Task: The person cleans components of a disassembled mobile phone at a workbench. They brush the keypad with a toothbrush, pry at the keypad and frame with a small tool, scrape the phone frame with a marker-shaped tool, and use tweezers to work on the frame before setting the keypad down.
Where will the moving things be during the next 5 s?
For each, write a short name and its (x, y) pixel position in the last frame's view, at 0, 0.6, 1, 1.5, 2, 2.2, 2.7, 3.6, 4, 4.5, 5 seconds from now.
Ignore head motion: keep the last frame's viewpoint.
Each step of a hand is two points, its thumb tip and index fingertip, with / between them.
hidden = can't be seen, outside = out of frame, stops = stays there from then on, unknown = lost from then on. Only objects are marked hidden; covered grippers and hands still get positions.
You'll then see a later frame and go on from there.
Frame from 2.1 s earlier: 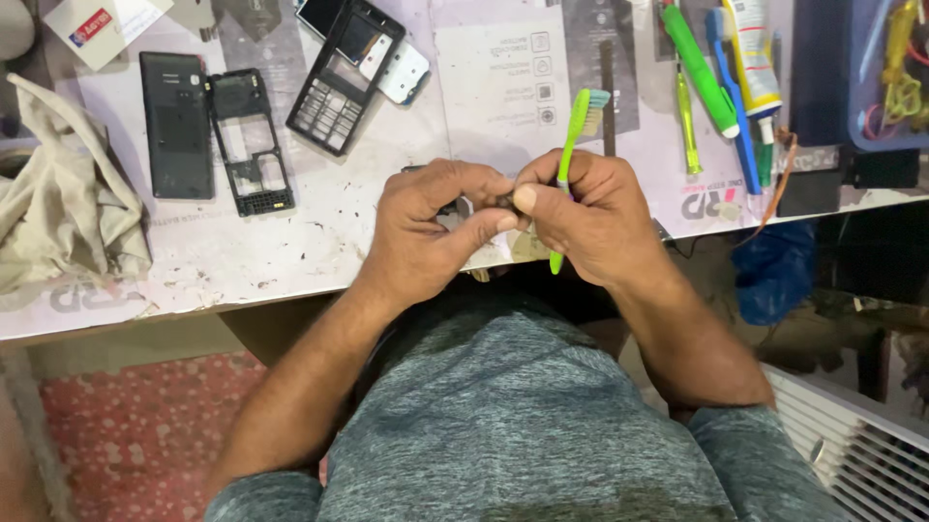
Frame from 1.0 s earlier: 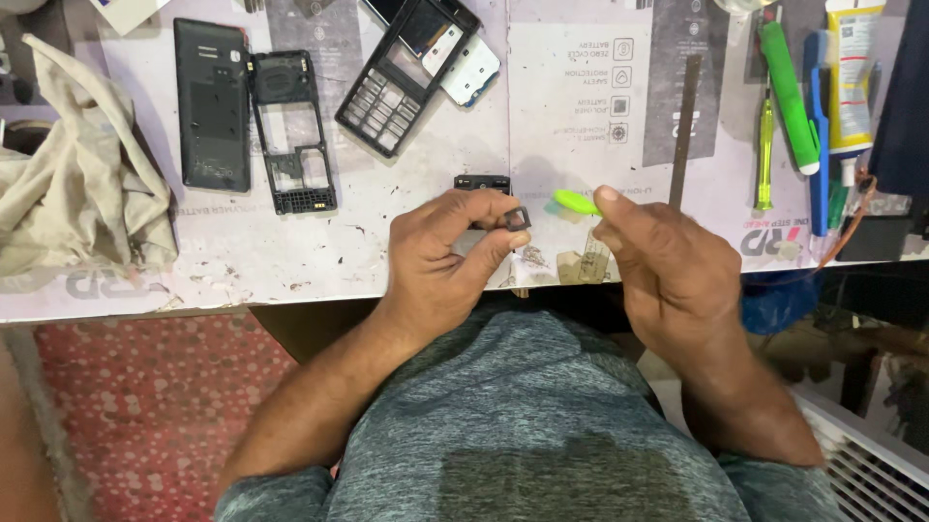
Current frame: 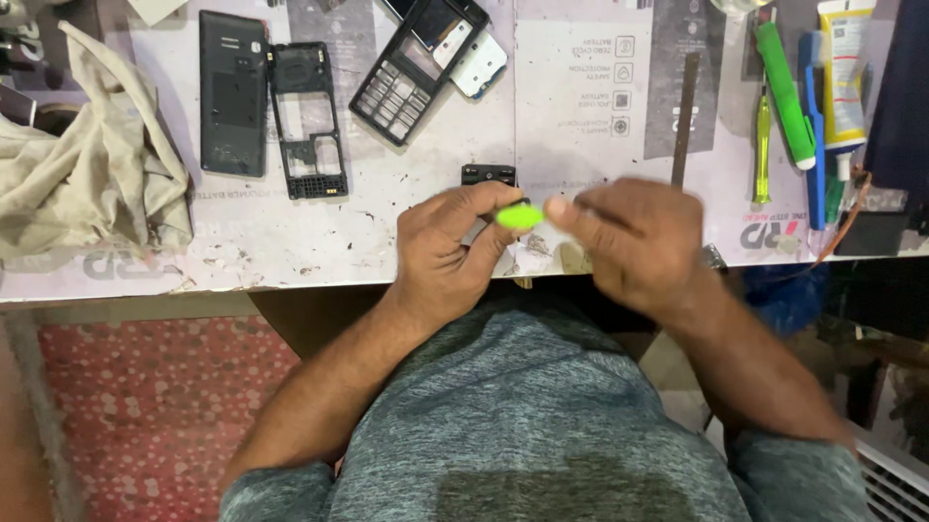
green and purple toothbrush: (598, 215) (651, 89) (636, 88) (615, 100) (657, 77) (656, 90) (651, 91) (630, 96) (609, 106) (625, 128) (590, 162)
small square navigation key ring: (511, 210) (515, 126) (510, 123) (506, 118) (502, 113) (496, 113) (501, 120) (507, 120) (508, 124) (509, 128) (522, 142)
left hand: (524, 218)/(516, 189) (520, 140)/(518, 109) (517, 137)/(515, 107) (514, 135)/(512, 105) (506, 130)/(506, 96) (502, 134)/(496, 96) (506, 142)/(503, 106) (505, 128)/(506, 110) (494, 120)/(505, 115) (507, 127)/(513, 119) (526, 147)/(526, 129)
right hand: (584, 201)/(549, 195) (605, 85)/(582, 85) (580, 96)/(565, 93) (569, 104)/(551, 103) (601, 72)/(598, 65) (609, 86)/(610, 77) (591, 97)/(604, 78) (575, 100)/(586, 77) (563, 111)/(559, 97) (560, 136)/(563, 105) (524, 147)/(542, 135)

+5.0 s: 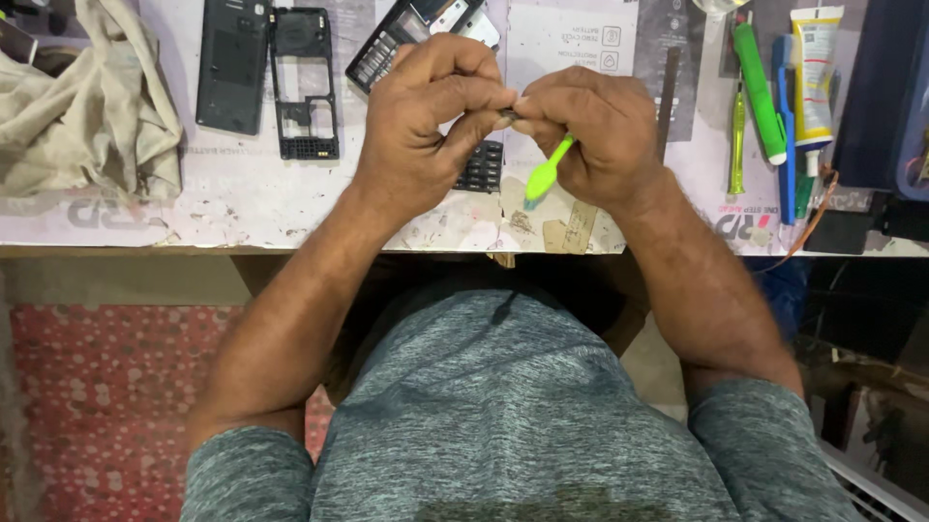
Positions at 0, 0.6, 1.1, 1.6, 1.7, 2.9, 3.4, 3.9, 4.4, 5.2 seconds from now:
green and purple toothbrush: (573, 135) (618, 98) (575, 108) (566, 109) (584, 89) (602, 92) (586, 104) (587, 100) (574, 84) (552, 121)
small square navigation key ring: (509, 113) (542, 108) stops
left hand: (513, 117)/(513, 97) (482, 192)/(461, 129) (475, 179)/(459, 148) (474, 179)/(460, 154) (475, 178)/(458, 152) (474, 178)/(460, 149) (472, 178)/(458, 149) (474, 178)/(462, 144) (471, 177)/(444, 121) (470, 172)/(442, 115)
right hand: (512, 119)/(529, 105) (568, 119)/(558, 85) (531, 113)/(510, 123) (517, 124)/(500, 127) (520, 107)/(508, 115) (532, 110)/(531, 121) (526, 115)/(518, 127) (523, 119)/(523, 122) (509, 106)/(500, 110) (507, 139)/(486, 140)

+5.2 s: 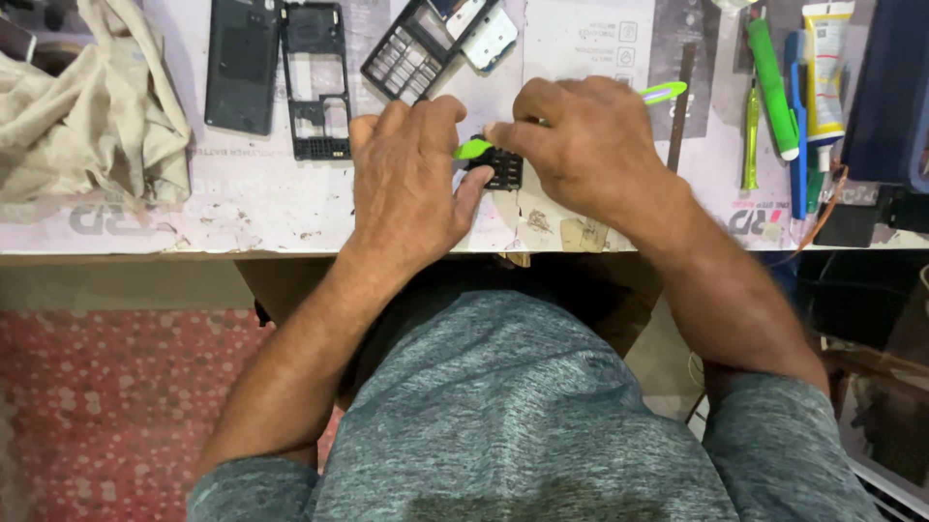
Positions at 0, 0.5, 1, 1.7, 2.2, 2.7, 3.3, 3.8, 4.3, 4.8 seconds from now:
green and purple toothbrush: (572, 119) (598, 115) (606, 109) (594, 130) (591, 138) (616, 125) (700, 100) (688, 89) stops
small square navigation key ring: hidden hidden hidden hidden (560, 106) (560, 106) (560, 106) (560, 106) (546, 123) (523, 165)
left hand: (488, 171)/(463, 113) (487, 173)/(477, 130) (489, 172)/(480, 143) (480, 158)/(482, 144) (480, 157)/(481, 144) (480, 155)/(481, 145) (496, 167)/(481, 117) (499, 183)/(489, 141) (473, 168)/(464, 150) (478, 162)/(480, 133)
right hand: (526, 137)/(504, 138) (531, 120)/(530, 133) (536, 126)/(546, 133) (540, 139)/(519, 155) (540, 141)/(520, 157) (545, 139)/(534, 149) (669, 93)/(677, 79) (578, 114)/(589, 98) (555, 134)/(562, 121) (527, 176)/(534, 151)

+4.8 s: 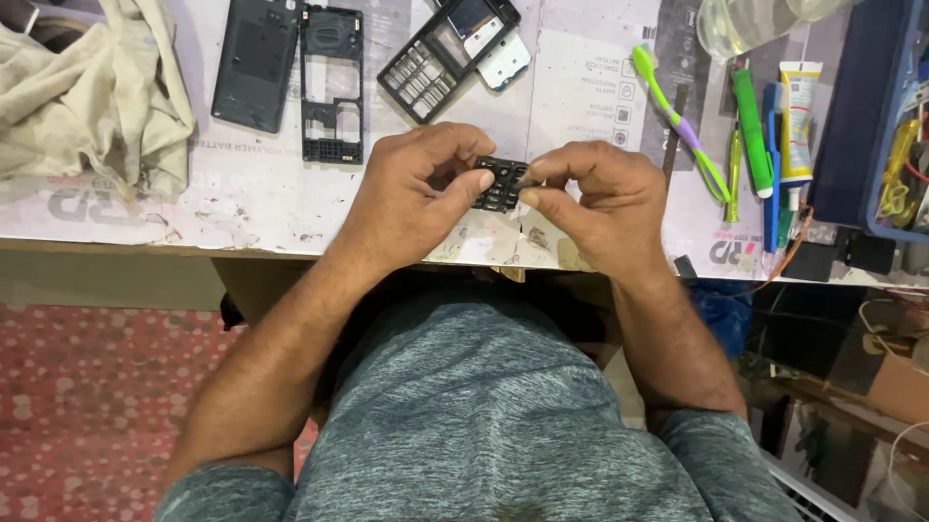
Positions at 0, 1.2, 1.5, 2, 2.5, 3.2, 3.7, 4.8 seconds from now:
left hand: (487, 177)/(490, 149) (488, 189)/(496, 148) (489, 189)/(496, 148) (489, 189)/(497, 150) (489, 186)/(497, 147) (484, 178)/(490, 132) (482, 179)/(483, 131) (486, 188)/(482, 139)
right hand: (532, 194)/(541, 170) (529, 188)/(536, 196) (524, 189)/(536, 194) (522, 189)/(533, 193) (526, 189)/(533, 181) (532, 181)/(532, 164) (538, 186)/(537, 165) (510, 192)/(511, 175)

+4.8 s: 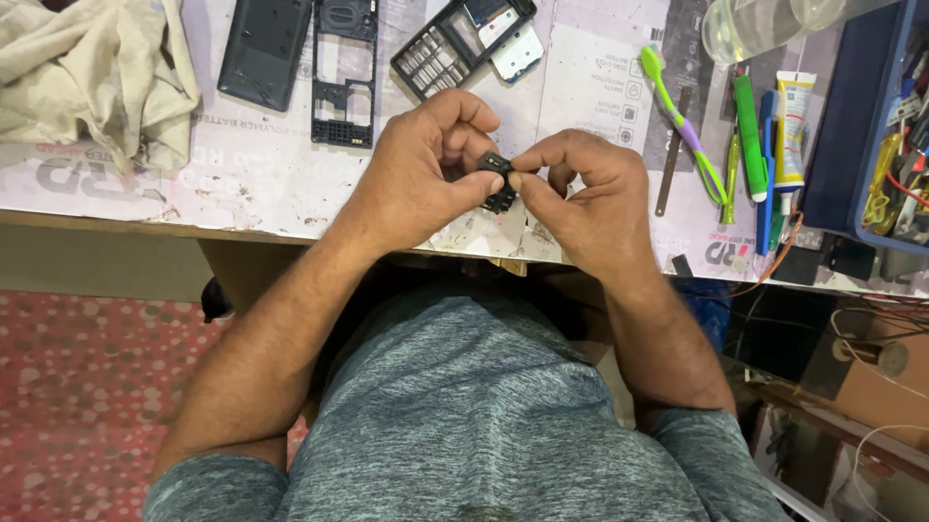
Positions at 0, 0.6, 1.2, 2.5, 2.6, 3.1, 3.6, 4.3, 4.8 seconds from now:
left hand: (495, 178)/(493, 129) (496, 183)/(495, 127) (495, 180)/(497, 127) (504, 199)/(506, 180) (498, 191)/(503, 176) (494, 171)/(508, 144) (495, 174)/(506, 151) (501, 191)/(503, 185) (494, 183)/(502, 184)
right hand: (519, 183)/(520, 166) (520, 205)/(520, 185) (518, 193)/(520, 175) (517, 197)/(524, 185) (512, 194)/(519, 177) (525, 183)/(526, 158) (517, 182)/(522, 157) (533, 177)/(538, 158) (508, 191)/(521, 163)

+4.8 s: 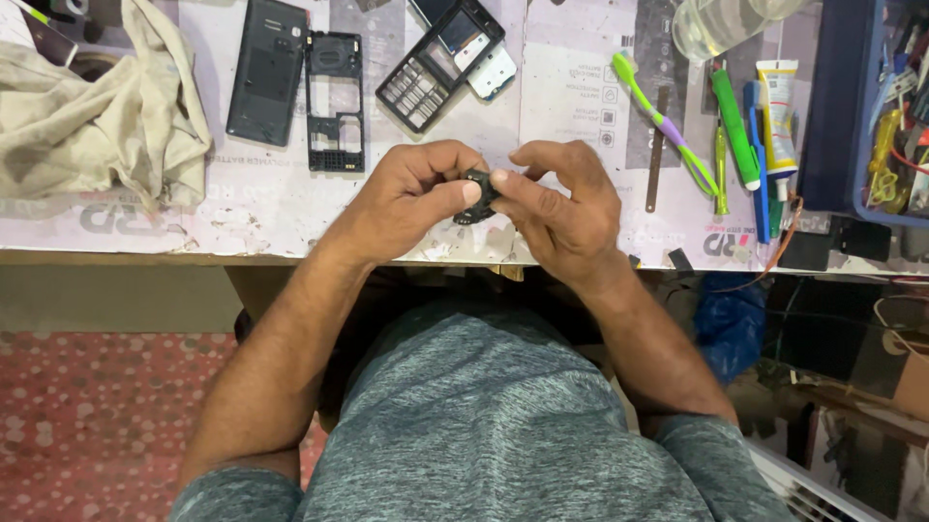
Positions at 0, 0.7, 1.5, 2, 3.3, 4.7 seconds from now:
small square navigation key ring: hidden (493, 180) (555, 180) (535, 191) (552, 163) (503, 234)
black rubber phone keypad: (476, 197) (487, 205) (484, 205) (492, 218) (499, 223) (491, 189)
left hand: (476, 192)/(485, 194) (476, 196)/(483, 198) (476, 207)/(492, 163) (485, 218)/(526, 175) (486, 221)/(537, 170) (477, 175)/(492, 162)
right hand: (490, 199)/(494, 171) (505, 191)/(502, 173) (584, 178)/(574, 183) (558, 189)/(547, 197) (573, 171)/(562, 168) (518, 238)/(522, 230)

